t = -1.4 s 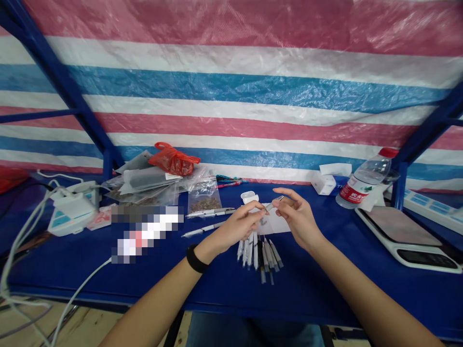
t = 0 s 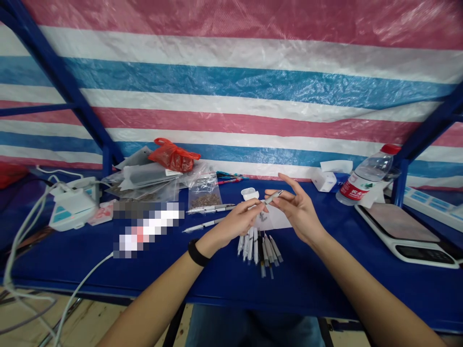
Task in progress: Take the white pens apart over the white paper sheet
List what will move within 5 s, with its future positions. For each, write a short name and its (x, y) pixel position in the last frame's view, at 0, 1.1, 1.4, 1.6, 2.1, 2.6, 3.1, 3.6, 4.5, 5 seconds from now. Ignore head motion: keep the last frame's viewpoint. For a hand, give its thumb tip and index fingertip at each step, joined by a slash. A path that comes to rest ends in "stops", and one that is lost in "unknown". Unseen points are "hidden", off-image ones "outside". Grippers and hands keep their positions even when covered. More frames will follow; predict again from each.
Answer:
white pen barrel: (254, 206) (250, 206) (247, 202) (247, 204) (245, 205) (245, 205) (246, 207) (246, 216) (239, 232) (237, 236)
gray pen grip section: (273, 197) (276, 198) (281, 214) hidden hidden hidden hidden hidden hidden hidden
black ink refill: hidden (264, 200) (259, 194) (260, 195) (258, 195) (258, 196) (259, 198) (263, 205) (264, 243) hidden
left hand: (265, 203)/(263, 214) (261, 204)/(263, 212) (251, 200)/(255, 205) (252, 202)/(256, 207) (251, 204)/(254, 210) (251, 205)/(254, 210) (253, 206)/(254, 213) (260, 214)/(257, 223) (247, 220)/(244, 223) (218, 222)/(216, 220)
right hand: (272, 198)/(275, 175) (276, 190)/(273, 194) (269, 209)/(274, 216) (265, 211)/(270, 220) (264, 210)/(271, 210) (262, 240)/(270, 231) (260, 223)/(267, 222) (271, 192)/(276, 204) (256, 230)/(268, 234) (261, 210)/(269, 218)

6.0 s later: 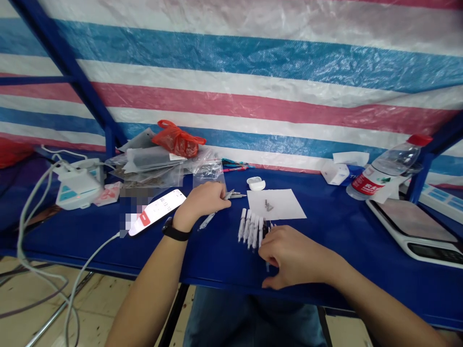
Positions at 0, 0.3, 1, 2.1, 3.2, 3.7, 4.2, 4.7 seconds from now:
white pen barrel: (214, 211) (217, 208) (262, 203) (265, 199) (265, 197) (265, 199) (265, 199) (261, 198)
gray pen grip section: (230, 194) (231, 190) (278, 199) (285, 193) (282, 192) (284, 193) (283, 192) (296, 186)
left hand: (224, 203)/(220, 203) (226, 199)/(223, 198) (273, 206)/(267, 210) (275, 200)/(267, 213) (268, 201)/(267, 200) (268, 202)/(267, 202) (268, 202)/(268, 204) (270, 199)/(265, 206)
right hand: (269, 285)/(282, 266) (269, 266)/(283, 260) (282, 189)/(289, 213) (282, 192)/(281, 199) (280, 191)/(281, 193) (279, 196)/(280, 189) (278, 193)/(278, 191) (292, 187)/(295, 179)

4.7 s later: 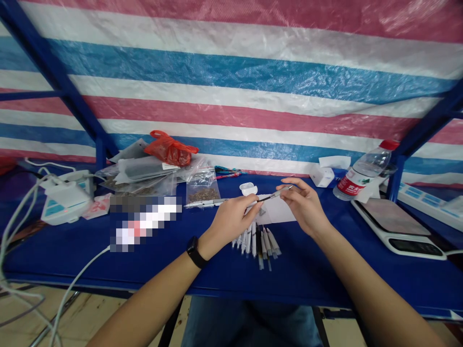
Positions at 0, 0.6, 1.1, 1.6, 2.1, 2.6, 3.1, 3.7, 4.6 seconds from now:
gray pen grip section: (284, 190) (289, 195) (283, 210) hidden hidden hidden hidden hidden hidden
right hand: (279, 191)/(282, 184) (283, 186)/(287, 186) (269, 212)/(270, 211) (274, 194)/(276, 198) (267, 214)/(264, 216) (269, 195)/(266, 197) (286, 246)/(281, 236) (273, 239)/(272, 231) (277, 234)/(280, 232)

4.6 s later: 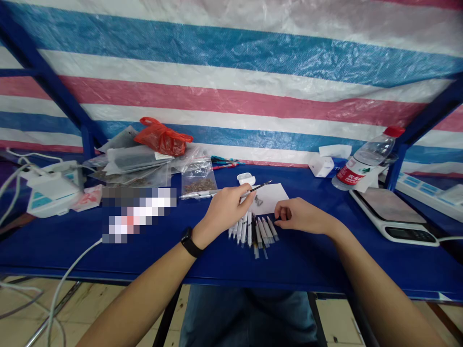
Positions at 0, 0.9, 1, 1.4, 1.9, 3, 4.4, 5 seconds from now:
white pen barrel: (245, 195) (244, 196) (244, 196) (233, 199) (233, 201) (224, 218) (224, 218) hidden
white pen barrel: hidden hidden hidden hidden hidden (215, 193) (221, 188) (254, 193)
gray pen grip section: hidden hidden hidden hidden hidden hidden (231, 179) (270, 182)
black ink refill: (259, 186) (259, 188) (258, 188) (270, 202) hidden hidden hidden hidden
left hand: (253, 194)/(252, 197) (253, 195)/(250, 202) (253, 196)/(250, 202) (238, 197)/(232, 208) (237, 198)/(230, 210) (211, 199)/(217, 195) (218, 195)/(216, 197) (257, 188)/(255, 204)
right hand: (275, 225)/(277, 222) (269, 183)/(264, 187) (266, 181)/(263, 185) (265, 181)/(276, 194) (255, 198)/(266, 210) (266, 190)/(273, 201) (263, 192)/(272, 205) (263, 174)/(268, 192)

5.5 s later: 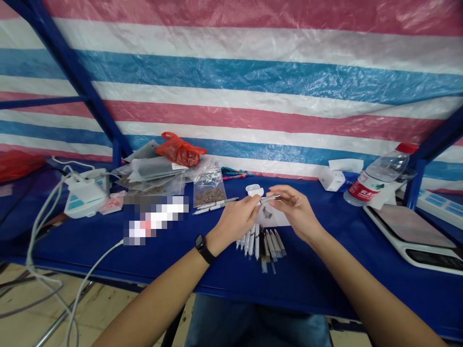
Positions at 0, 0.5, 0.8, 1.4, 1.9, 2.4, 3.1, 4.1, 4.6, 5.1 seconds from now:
gray pen grip section: (273, 198) (272, 197) (273, 197) (273, 196) (273, 197) (278, 195) (283, 205) hidden hidden hidden
right hand: (268, 202)/(270, 193) (269, 199)/(271, 195) (269, 197)/(272, 197) (271, 196)/(274, 191) (273, 193)/(275, 191) (272, 198)/(277, 189) (278, 193)/(276, 194) (340, 227)/(345, 239) outside outside

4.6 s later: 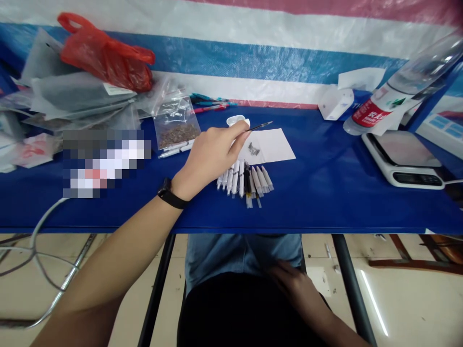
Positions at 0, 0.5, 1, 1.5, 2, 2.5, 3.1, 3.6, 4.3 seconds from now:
white pen barrel: (237, 136) (239, 136) (239, 136) (238, 134) (232, 133) (230, 127) (234, 129) (233, 126) (211, 155)
gray pen grip section: hidden hidden hidden (298, 271) (309, 145) (265, 131) hidden hidden hidden
black ink refill: (258, 127) (261, 130) (260, 130) (258, 126) (252, 120) (248, 116) (253, 117) (262, 103) (251, 158)
left hand: (244, 136)/(244, 136) (249, 137)/(246, 138) (246, 138)/(247, 138) (243, 135)/(244, 135) (236, 130)/(237, 132) (233, 126)/(233, 130) (238, 129)/(239, 133) (232, 129)/(233, 132) (218, 145)/(216, 155)
right hand: (273, 274)/(265, 280) (265, 267)/(254, 264) (281, 275)/(271, 277) (278, 278)/(287, 279) (279, 155)/(285, 158) (247, 137)/(255, 142) (262, 103)/(261, 115) (279, 80)/(280, 101) (247, 143)/(245, 148)

